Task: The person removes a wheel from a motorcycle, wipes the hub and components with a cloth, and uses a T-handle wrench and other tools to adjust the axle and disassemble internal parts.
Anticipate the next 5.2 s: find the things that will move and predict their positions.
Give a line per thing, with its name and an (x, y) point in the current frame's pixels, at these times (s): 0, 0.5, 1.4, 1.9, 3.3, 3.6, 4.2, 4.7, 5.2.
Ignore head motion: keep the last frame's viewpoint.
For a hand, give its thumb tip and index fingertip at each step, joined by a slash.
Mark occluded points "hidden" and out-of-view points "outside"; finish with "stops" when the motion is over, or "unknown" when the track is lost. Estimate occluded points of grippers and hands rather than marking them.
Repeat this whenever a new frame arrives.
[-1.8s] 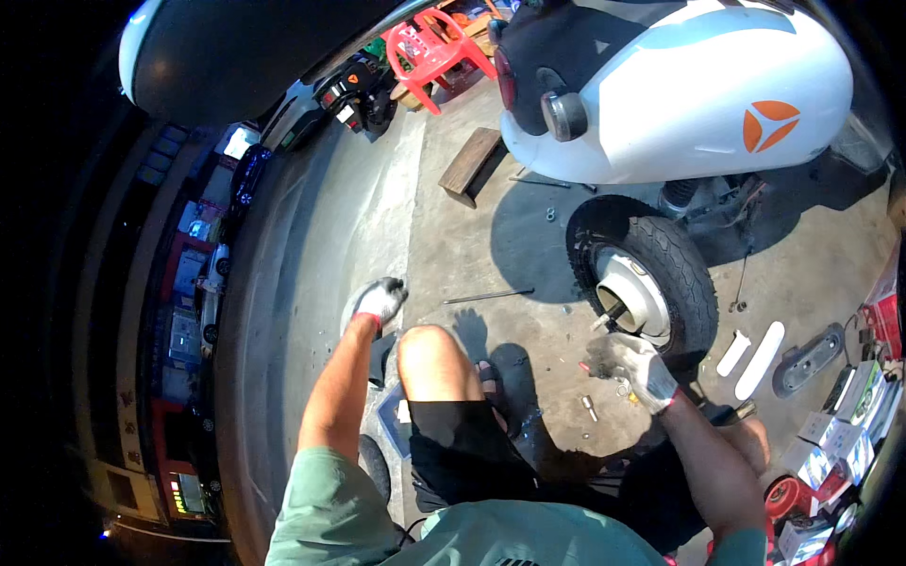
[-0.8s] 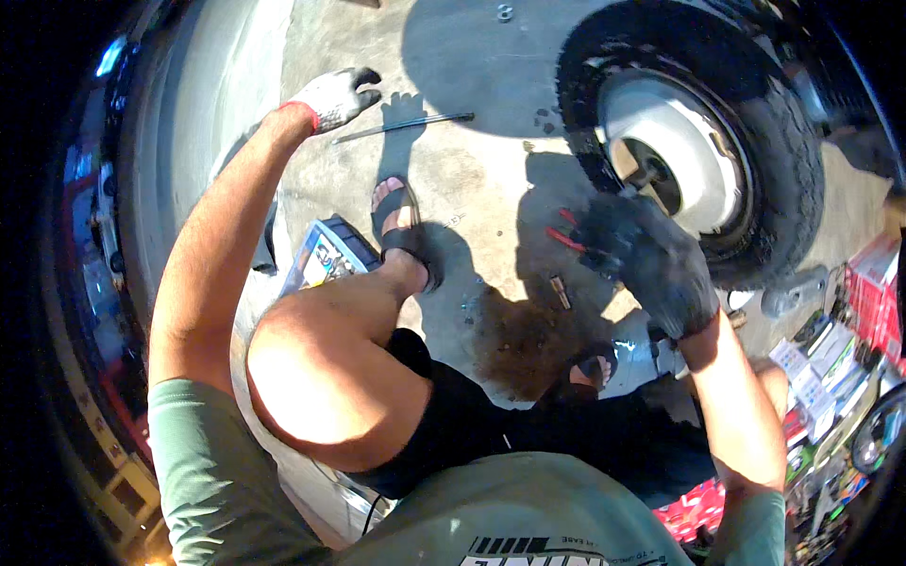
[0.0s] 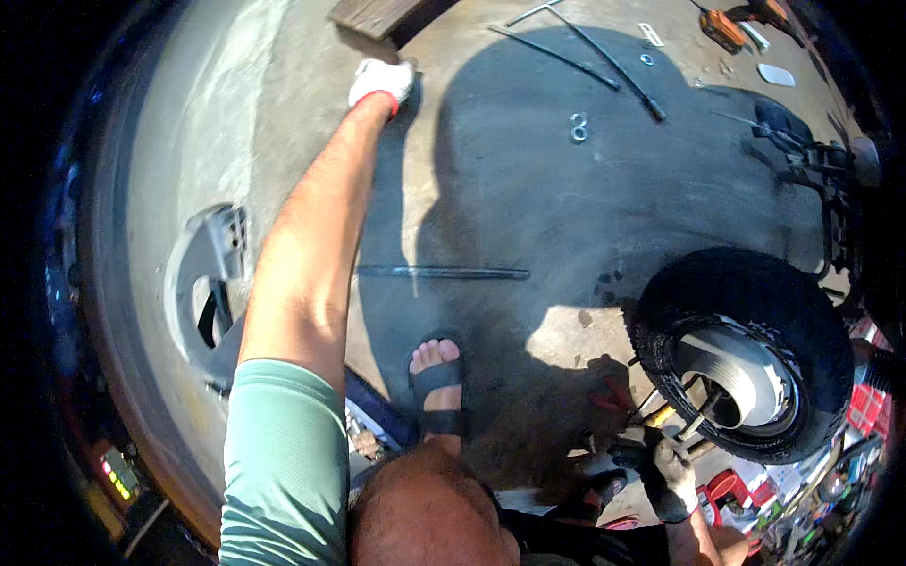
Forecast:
small wooden stool: (389, 21) (381, 13) (519, 393) (536, 496) stops
left hand: (413, 60)/(385, 68) (367, 44)/(344, 56) (446, 354)/(460, 318) (541, 454)/(571, 447) (550, 338)/(566, 322) (637, 328)/(675, 296) (692, 387)/(702, 372) (650, 357)/(651, 347) (631, 300)/(624, 299)
right hand: (661, 441)/(638, 437) (630, 445)/(619, 434) (667, 442)/(656, 435) (686, 436)/(676, 442) (725, 528)/(718, 517) outside/(704, 565) outside outside outside/(537, 562)

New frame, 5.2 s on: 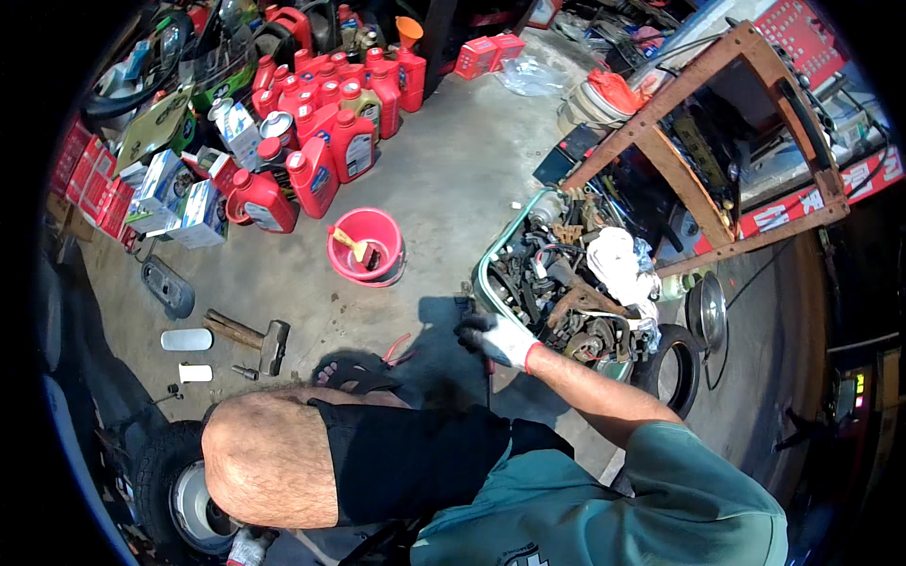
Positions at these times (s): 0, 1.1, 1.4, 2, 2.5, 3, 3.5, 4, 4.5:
white cloth rag: (619, 266) (604, 209) (343, 210) (241, 383) (245, 367) (250, 383) (243, 377) (254, 382) (251, 383)
left hand: (264, 536)/(268, 530) (242, 514)/(241, 501) (214, 445)/(206, 427) (223, 392)/(230, 368) (235, 366)/(237, 365) (231, 378)/(237, 370) (242, 370)/(240, 369) (234, 387)/(234, 381) (246, 371)/(243, 375)
right hand: (464, 333)/(463, 334) (598, 167)/(594, 160) (360, 161)/(352, 158) (232, 330)/(226, 339) (247, 360)/(245, 363) (257, 332)/(248, 338) (248, 355)/(242, 341) (256, 333)/(245, 333) (260, 363)/(248, 351)

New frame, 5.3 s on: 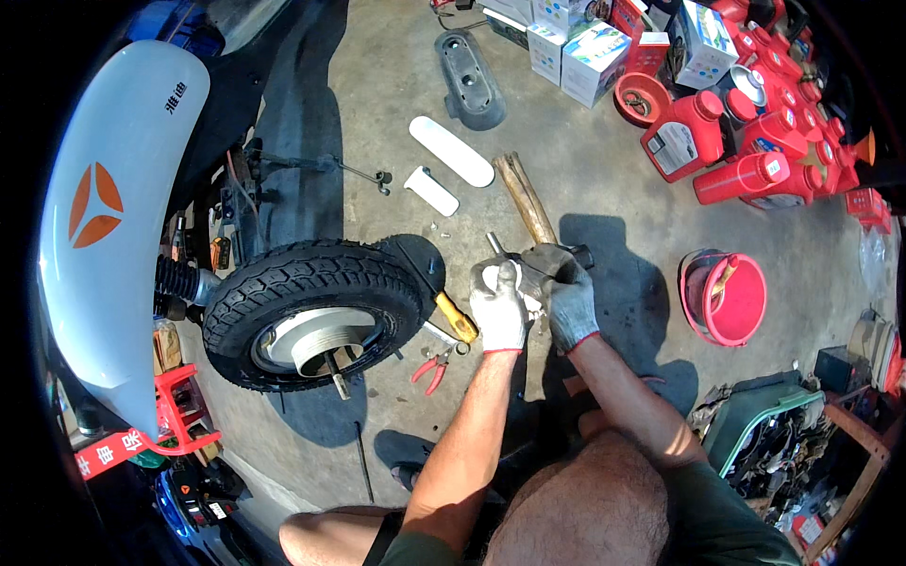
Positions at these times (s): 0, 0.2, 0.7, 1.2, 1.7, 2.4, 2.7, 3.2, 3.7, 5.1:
white cloth rag: (507, 283) (509, 292) (507, 295) (509, 288) (502, 296) (489, 274) (486, 272) (482, 289) (507, 270) (593, 244)
left hand: (506, 264)/(503, 263) (471, 265)/(478, 267) (484, 272)/(485, 266) (493, 263)/(502, 256) (498, 272)/(502, 269) (463, 251)/(468, 251) (480, 261)/(481, 247) (458, 265)/(466, 258) (524, 288)/(516, 269) (555, 324)/(561, 311)
right hand: (537, 282)/(536, 248) (539, 274)/(543, 248) (538, 280)/(543, 245) (541, 295)/(530, 250) (534, 294)/(526, 252) (518, 311)/(501, 270) (512, 305)/(498, 258) (564, 263)/(526, 255) (515, 265)/(510, 249) (592, 225)/(593, 226)

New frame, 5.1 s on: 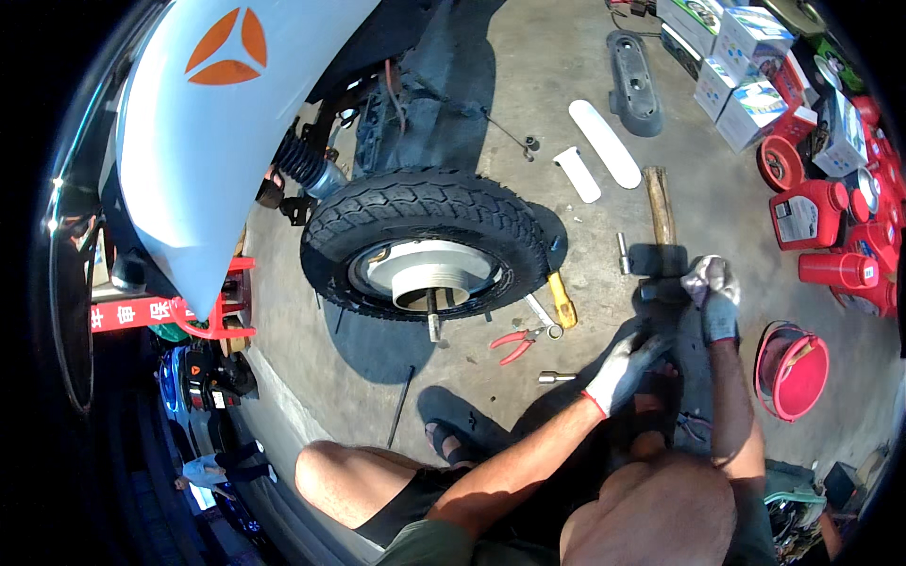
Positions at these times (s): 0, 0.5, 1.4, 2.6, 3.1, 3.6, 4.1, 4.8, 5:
white cloth rag: (705, 279) (734, 234) (743, 237) stops
scooter wheel with black tire and silver hub: (425, 248) (425, 248) (425, 248) (451, 231) (447, 242) (447, 257) (447, 246) (455, 255) (436, 273)
left hand: (655, 340)/(659, 330) (554, 363)/(557, 349) (309, 278)/(300, 256) (318, 238)/(335, 229) (310, 253)/(332, 246) (363, 323)/(333, 275) (378, 321)/(363, 293) (383, 311)/(334, 242) (371, 313)/(329, 246)
right hand: (711, 261)/(709, 262) (749, 211)/(761, 201) (583, 235)/(582, 201) (459, 301)/(487, 280) (457, 307)/(482, 281) (470, 321)/(492, 287) (481, 311)/(492, 276) (479, 320)/(487, 278) (446, 333)/(444, 326)

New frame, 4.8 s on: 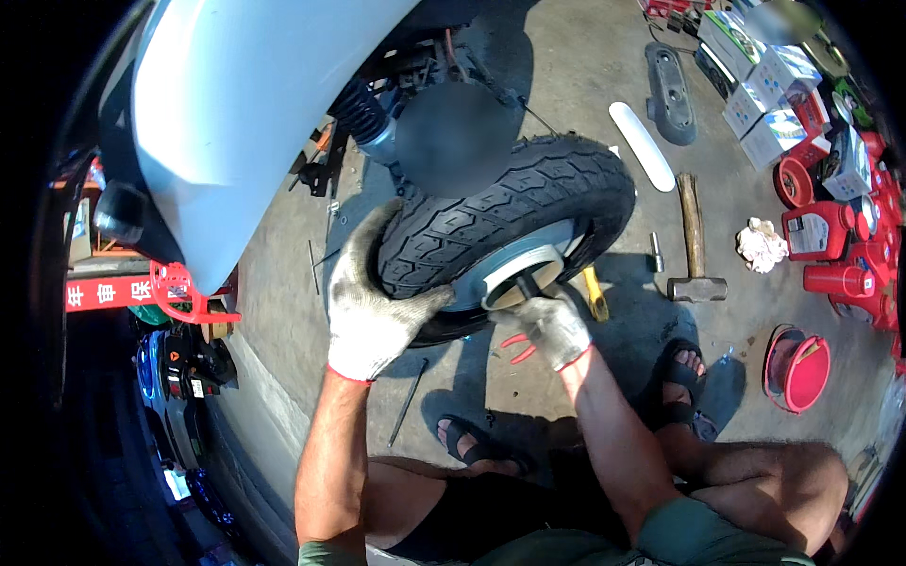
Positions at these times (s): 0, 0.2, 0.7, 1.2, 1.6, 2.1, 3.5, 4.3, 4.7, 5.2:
scooter wheel with black tire and silver hub: (503, 241) (483, 257) (475, 228) (479, 234) (489, 231) (482, 236) (474, 250) (507, 224) (493, 235) (481, 252)
silver combination wrench: (559, 328) (559, 328) (540, 319) (526, 312) (500, 334) (514, 338) (601, 335) stops
long steel tire lever: (406, 402) (406, 402) (406, 402) (406, 402) (406, 402) (406, 402) hidden (412, 396) (413, 391) (340, 403)
left hand: (449, 292)/(395, 208) (435, 294)/(391, 211) (420, 248)/(368, 169) (439, 231)/(388, 160) (486, 210)/(433, 135) (458, 219)/(401, 146) (434, 224)/(399, 172) (413, 394)/(410, 389) (419, 399)/(410, 391) (355, 402)/(360, 393)
right hand: (523, 310)/(527, 267) (482, 324)/(480, 316) (485, 288)/(469, 276) (531, 317)/(542, 297) (527, 340)/(531, 333) (543, 344)/(544, 338) (459, 131)/(475, 113) (504, 98)/(510, 89) (473, 118)/(487, 99) (442, 131)/(461, 124)

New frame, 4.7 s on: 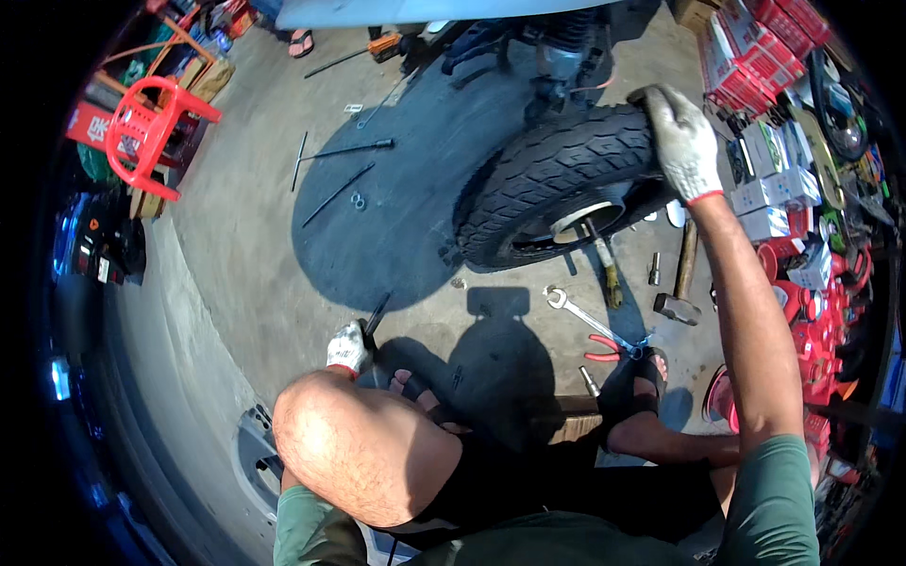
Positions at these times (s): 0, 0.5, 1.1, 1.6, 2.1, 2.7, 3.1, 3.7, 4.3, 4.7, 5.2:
scooter wheel with black tire and silver hub: (573, 188) (586, 197) (605, 195) (601, 199) (606, 196) (597, 190) (603, 191) (610, 193) (618, 192) stops
long steel tire lever: (365, 331) (327, 301) (565, 322) (557, 346) (557, 346) (557, 346) (557, 346) (592, 323) (645, 315) (746, 192) (711, 151)
left hand: (367, 343)/(359, 332) (339, 312)/(349, 302) (564, 328)/(562, 321) (477, 328)/(458, 313) (535, 230)/(500, 127) (540, 214)/(503, 120) (538, 216)/(517, 120) (552, 209)/(532, 111) (577, 201)/(551, 103) (574, 202)/(556, 105) (585, 229)/(568, 127)
right hand: (652, 95)/(649, 89) (639, 88)/(631, 92) (640, 91)/(631, 99) (638, 97)/(631, 97) (639, 97)/(634, 106) (577, 281)/(577, 285) (542, 341)/(539, 340) (583, 317)/(577, 313) (632, 300)/(623, 304) (717, 165)/(713, 180) (685, 133)/(675, 154)

